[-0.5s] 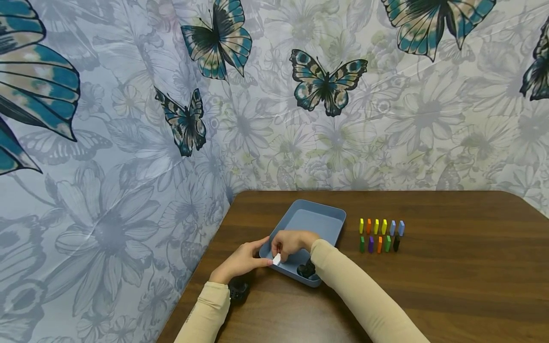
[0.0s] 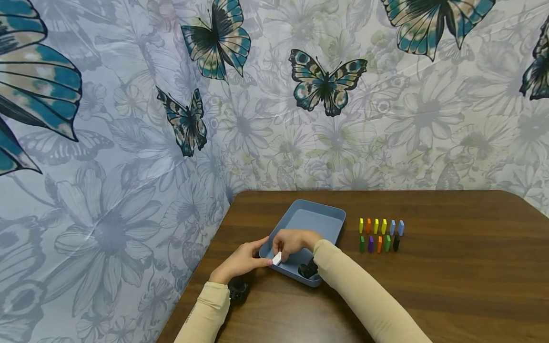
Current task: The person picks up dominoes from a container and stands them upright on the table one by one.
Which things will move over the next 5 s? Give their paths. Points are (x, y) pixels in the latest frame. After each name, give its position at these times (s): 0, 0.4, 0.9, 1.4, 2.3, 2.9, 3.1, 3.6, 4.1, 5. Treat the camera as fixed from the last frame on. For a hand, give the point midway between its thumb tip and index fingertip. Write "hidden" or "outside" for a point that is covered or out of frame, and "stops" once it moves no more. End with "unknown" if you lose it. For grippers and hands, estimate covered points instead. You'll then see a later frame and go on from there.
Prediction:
white domino: (277, 258) (277, 252) (283, 247) (293, 240) (332, 231) (365, 229) (375, 226) (395, 230) (406, 235) (406, 243)
right hand: (280, 262) (280, 255) (285, 249) (296, 242) (334, 231) (372, 228) (381, 225) (400, 224) (412, 230) (408, 240)

